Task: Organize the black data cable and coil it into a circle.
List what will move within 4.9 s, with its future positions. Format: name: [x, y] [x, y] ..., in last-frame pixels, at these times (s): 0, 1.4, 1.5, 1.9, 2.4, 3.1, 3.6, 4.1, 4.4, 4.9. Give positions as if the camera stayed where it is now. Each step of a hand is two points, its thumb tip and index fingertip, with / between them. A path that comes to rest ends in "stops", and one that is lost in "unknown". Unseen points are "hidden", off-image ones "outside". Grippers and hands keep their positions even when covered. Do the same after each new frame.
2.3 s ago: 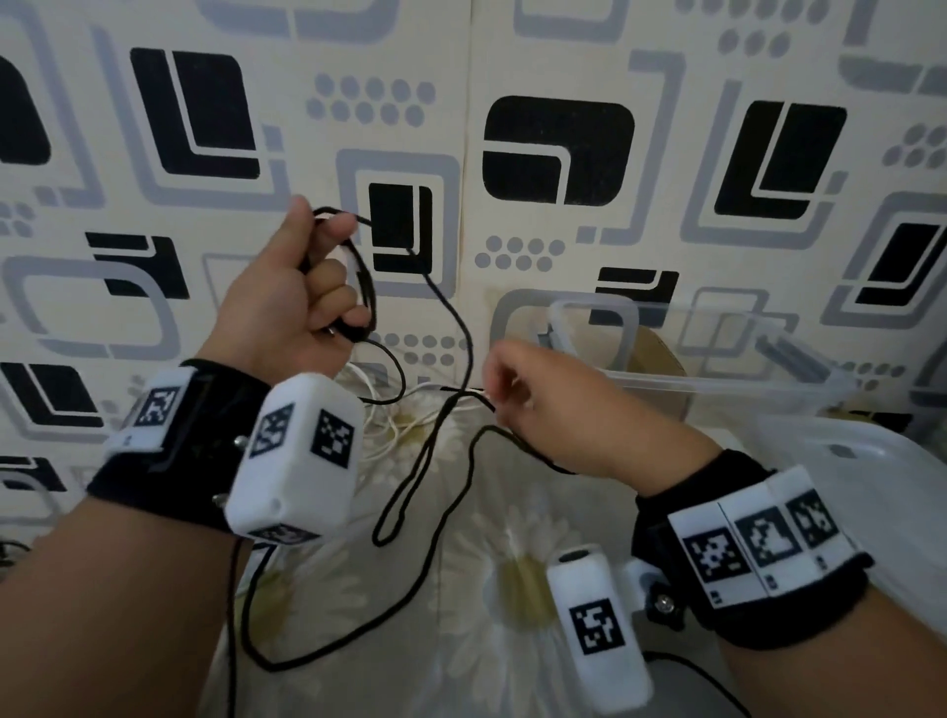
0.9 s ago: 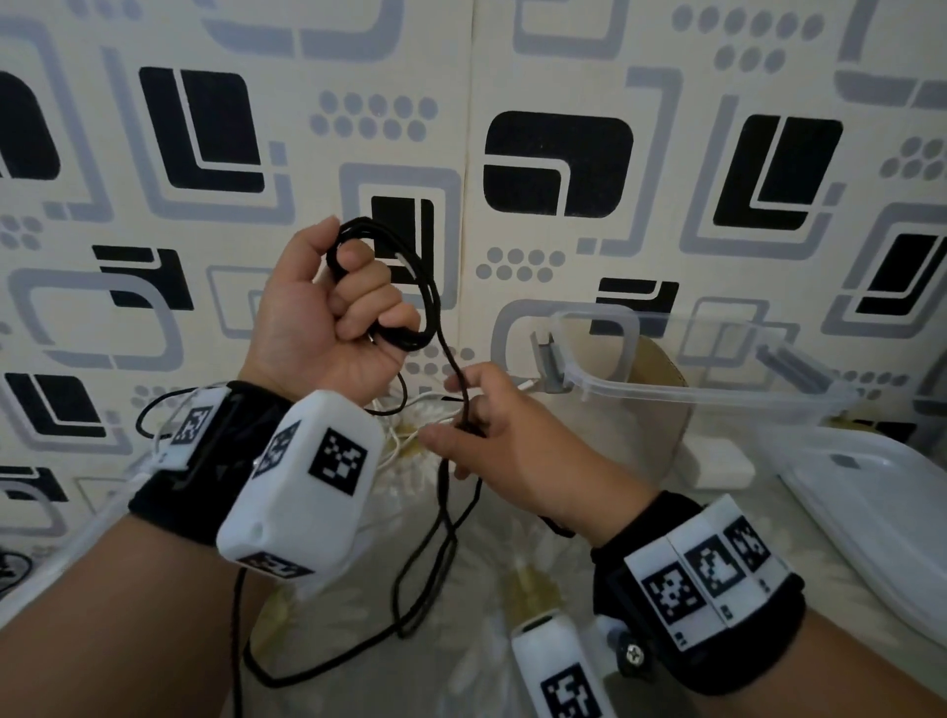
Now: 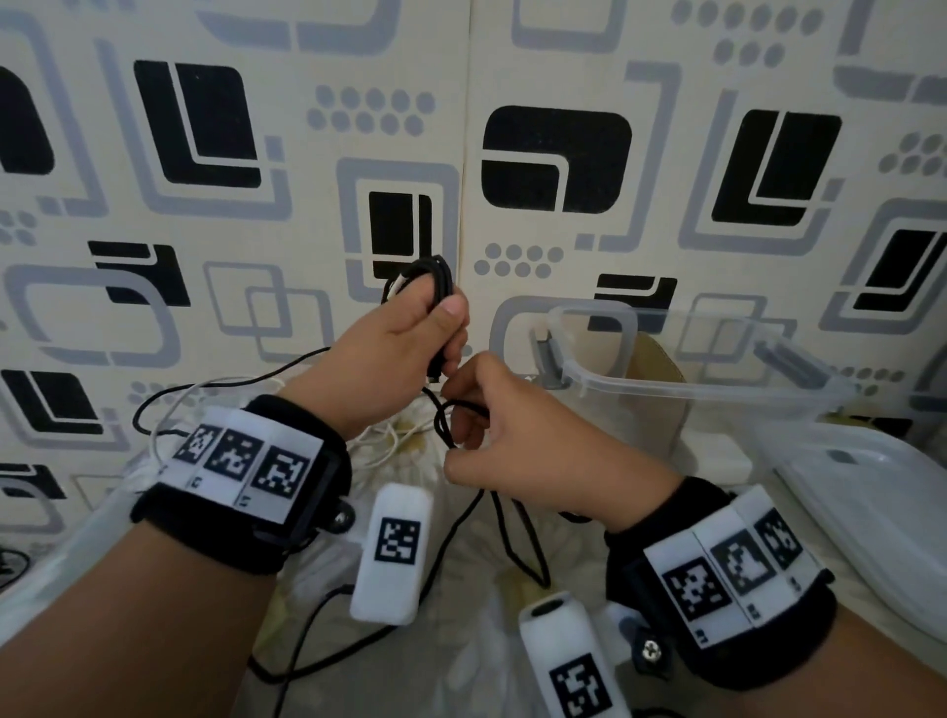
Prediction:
black data cable: [440, 333] [422, 348] [416, 340] [442, 322] [474, 343] [377, 292] [432, 294] [452, 300] [432, 279] [409, 256]
left hand: [461, 294]/[465, 327] [372, 252]/[380, 297] [371, 256]/[383, 299] [443, 279]/[452, 356] [476, 315]/[458, 384] [312, 230]/[297, 280] [377, 211]/[324, 279] [394, 213]/[340, 285] [359, 188]/[312, 261] [308, 164]/[284, 232]
right hand: [430, 458]/[438, 396] [454, 443]/[451, 447] [453, 446]/[454, 430] [552, 272]/[549, 280] [663, 232]/[646, 238] [473, 395]/[474, 368] [520, 290]/[518, 269] [510, 296]/[509, 306] [529, 307]/[529, 328] [459, 378]/[452, 405]

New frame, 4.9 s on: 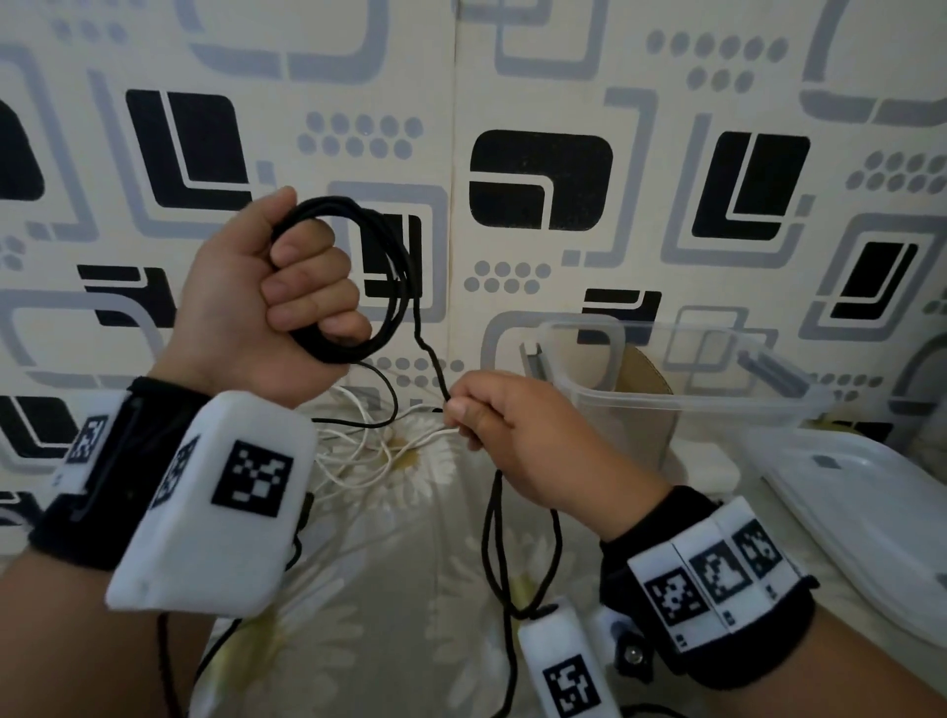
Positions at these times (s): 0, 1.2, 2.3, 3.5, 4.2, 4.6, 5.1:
black data cable: [401, 278] [363, 304] [462, 386] [370, 294] [327, 20] [197, 84] [245, 247]
left hand: [300, 192]/[278, 259] [368, 238]/[386, 248] [501, 392]/[454, 424] [398, 271]/[367, 333] [412, 17]/[325, 121] [282, 44]/[221, 175] [235, 237]/[167, 342]
right hand: [451, 395]/[445, 422] [417, 445]/[403, 409] [493, 372]/[504, 357] [455, 369]/[438, 383] [494, 314]/[485, 395] [701, 262]/[693, 295] outside

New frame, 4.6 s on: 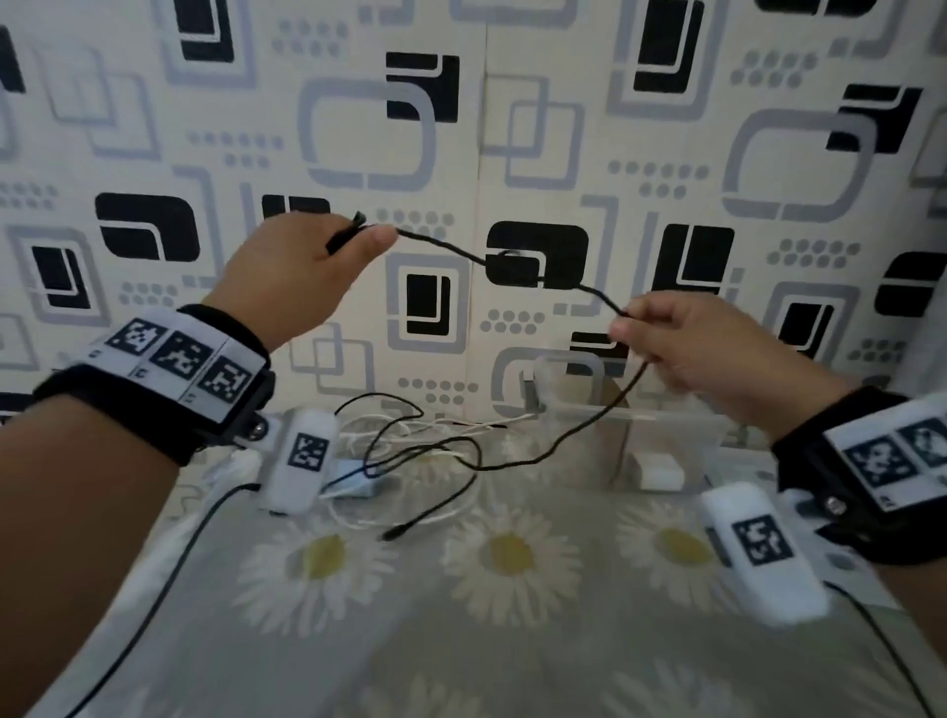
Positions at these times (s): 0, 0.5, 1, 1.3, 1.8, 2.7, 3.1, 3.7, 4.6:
black data cable: [351, 232] [360, 305] [394, 359] [442, 399] [492, 391] [405, 330] [401, 375] [471, 401] [537, 435]
left hand: [393, 220]/[347, 266] [351, 298]/[308, 353] [385, 292]/[359, 363] [445, 328]/[405, 393] [451, 301]/[420, 370] [350, 267]/[350, 292] [416, 304]/[433, 307] [484, 390]/[491, 424] [508, 358]/[481, 422]
right hand: [607, 318]/[605, 337] [790, 225]/[791, 237] [663, 304]/[661, 332] [611, 386]/[620, 285] [491, 462]/[490, 424] [453, 564]/[519, 572] [475, 510]/[499, 502] [511, 400]/[507, 409] [541, 370]/[487, 390]

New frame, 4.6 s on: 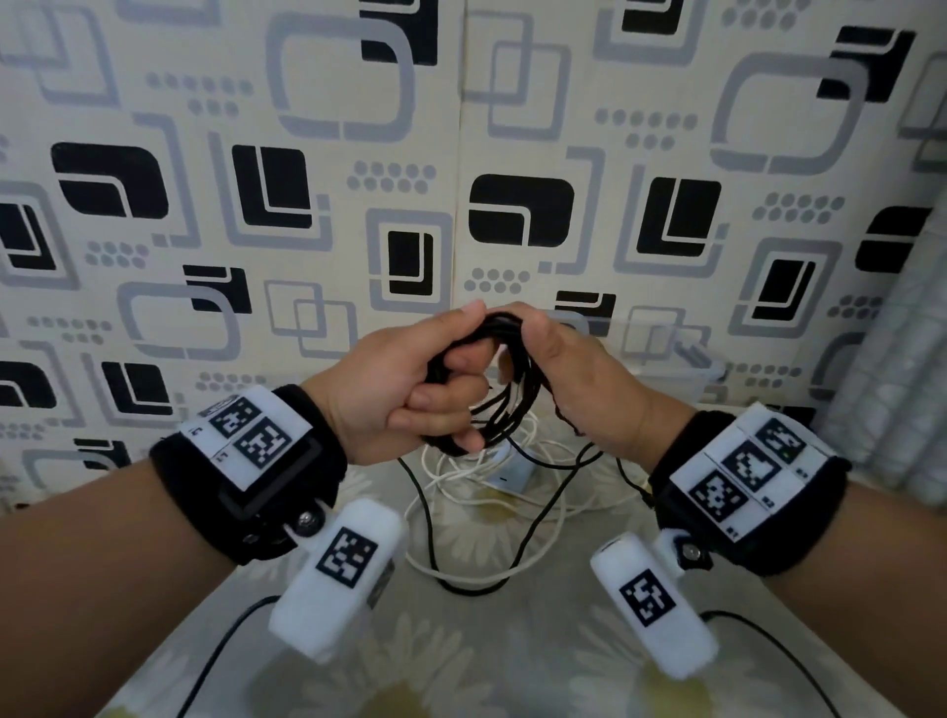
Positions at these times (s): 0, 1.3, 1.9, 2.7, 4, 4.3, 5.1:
black data cable: [515, 378] [502, 402] [502, 325] [427, 285] [472, 402] [488, 442] [457, 407]
left hand: [485, 300]/[458, 364] [514, 299]/[510, 344] [439, 240]/[433, 291] [329, 214]/[345, 254] [484, 343]/[476, 411] [513, 375]/[475, 437] [473, 344]/[431, 400]
right hand: [518, 309]/[467, 338] [514, 276]/[520, 343] [562, 308]/[499, 359] [510, 411]/[468, 398] [467, 410]/[497, 399] [480, 409]/[518, 385] [537, 396]/[512, 375]

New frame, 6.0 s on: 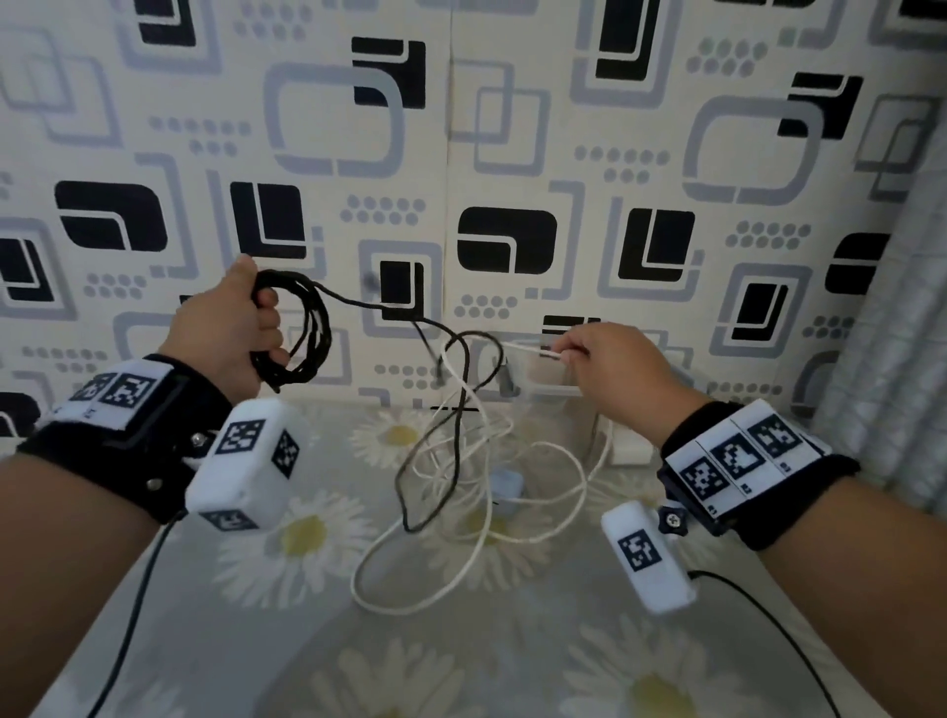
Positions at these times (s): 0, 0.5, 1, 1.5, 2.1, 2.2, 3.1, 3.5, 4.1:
black data cable: [314, 326] [255, 312] [288, 309] [353, 314] [417, 367] [421, 362] [378, 304] [378, 339] [420, 394]
white cable: [473, 474] [472, 504] [451, 525] stops
left hand: [248, 253]/[262, 295] [165, 253]/[183, 288] [203, 241]/[227, 282] [286, 235]/[296, 285] [376, 284]/[371, 347] [375, 276]/[369, 337] [290, 248]/[307, 271] [347, 291]/[356, 300] [440, 329]/[444, 388]
right hand: [574, 344]/[555, 351] [643, 456]/[630, 468] [557, 404]/[559, 425] [414, 397]/[431, 346] [494, 319]/[481, 349] [482, 336]/[472, 370] [479, 436]/[480, 434] [440, 461]/[415, 453] [437, 432]/[421, 416]

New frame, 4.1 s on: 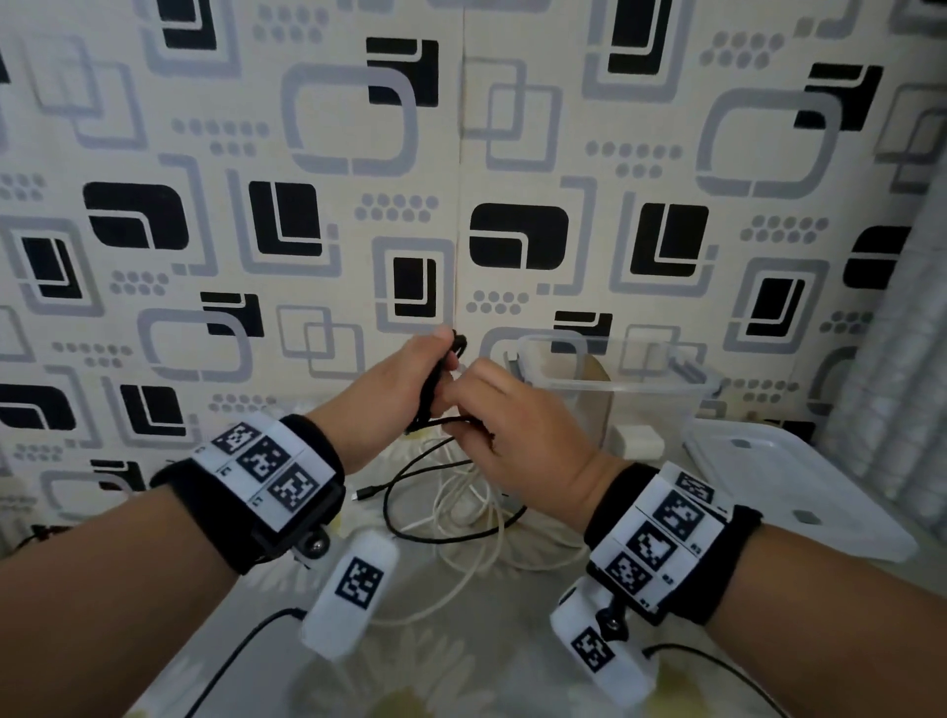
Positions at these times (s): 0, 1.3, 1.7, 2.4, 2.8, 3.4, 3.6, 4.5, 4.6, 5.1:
black data cable: [432, 385] [430, 408] [322, 363] [367, 364] [411, 388] [422, 362] [398, 340] [403, 376] [408, 382] [439, 417]
left hand: [452, 321]/[455, 379] [448, 406]/[420, 423] [325, 310]/[311, 357] [355, 303]/[351, 337] [402, 319]/[390, 356] [375, 291]/[370, 326] [340, 277]/[341, 310] [387, 299]/[401, 338] [402, 304]/[424, 350] [457, 332]/[462, 419]
right hand: [448, 422]/[433, 407] [492, 415]/[512, 435] [597, 341]/[615, 381] [539, 360]/[539, 376] [529, 330]/[507, 341] [483, 401]/[481, 414] [484, 402]/[490, 419] [433, 442]/[415, 435] [430, 430]/[414, 424] [444, 425]/[462, 405]

